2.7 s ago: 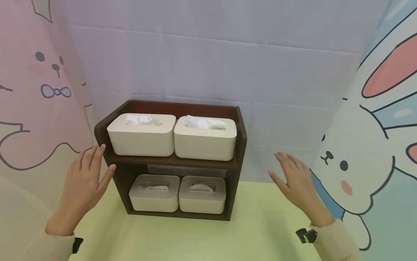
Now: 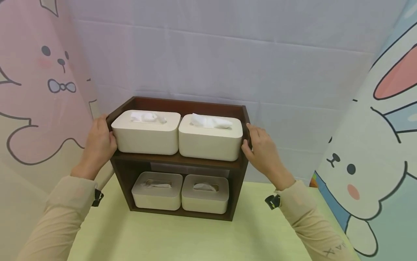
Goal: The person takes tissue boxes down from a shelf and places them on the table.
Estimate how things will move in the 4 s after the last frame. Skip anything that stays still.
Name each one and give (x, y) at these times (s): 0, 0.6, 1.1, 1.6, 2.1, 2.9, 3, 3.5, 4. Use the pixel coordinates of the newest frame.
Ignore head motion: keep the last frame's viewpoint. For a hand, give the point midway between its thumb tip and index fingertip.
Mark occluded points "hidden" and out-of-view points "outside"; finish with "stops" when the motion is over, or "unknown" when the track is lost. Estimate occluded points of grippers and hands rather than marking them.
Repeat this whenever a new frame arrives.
brown wooden shelf: (179, 159) (185, 160) (194, 161) (200, 161) stops
white tissue box: (210, 137) (210, 137) (210, 137) (210, 137) (210, 137) (210, 137) (210, 137) (210, 137) (231, 139)
left hand: (107, 123) (113, 124) (123, 125) (130, 126) (131, 126) (132, 120) (133, 119) (137, 114) (137, 114)
right hand: (245, 132) (252, 133) (262, 134) (270, 134) (270, 134) (268, 132) (267, 131) (241, 123) (226, 127)

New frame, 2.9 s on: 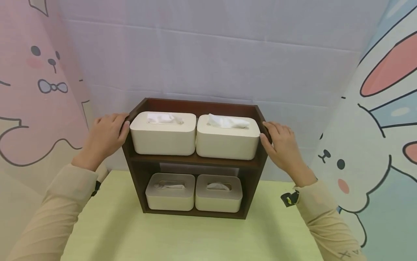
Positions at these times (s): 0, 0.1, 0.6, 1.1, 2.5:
left hand: (127, 120) (128, 118) (132, 113) (132, 114) unknown
right hand: (262, 129) (260, 128) (235, 120) (221, 125) (220, 132)

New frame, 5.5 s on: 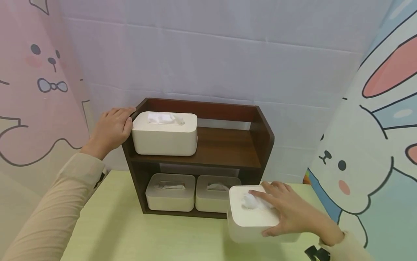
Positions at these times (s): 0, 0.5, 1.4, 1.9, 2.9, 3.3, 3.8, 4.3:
white tissue box: (265, 213) (278, 222) (283, 216) (279, 211) (277, 207) (277, 204) (277, 201) (277, 200)
right hand: (254, 212) (268, 219) (275, 211) (271, 205) (272, 204) (273, 202) (274, 199) (275, 196)

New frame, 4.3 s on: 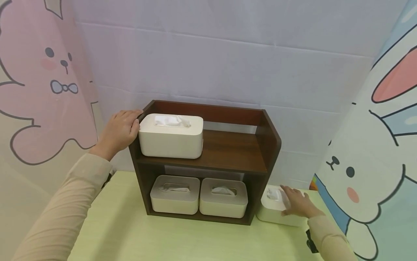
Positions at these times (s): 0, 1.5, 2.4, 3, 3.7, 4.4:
right hand: (280, 201) (258, 200) (215, 163) (196, 134) (179, 126) (171, 129)

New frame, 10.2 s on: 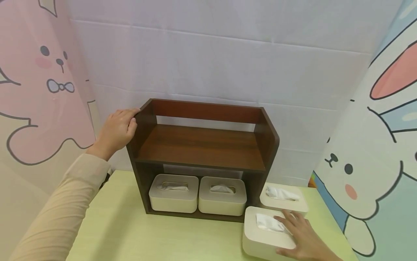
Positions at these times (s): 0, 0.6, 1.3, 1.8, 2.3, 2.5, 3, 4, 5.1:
white tissue box: (275, 234) (284, 237) (289, 237) (292, 237) stops
right hand: (274, 233) (283, 236) (290, 238) (293, 237) (290, 232) (288, 226) (269, 220) (228, 207) (219, 190)

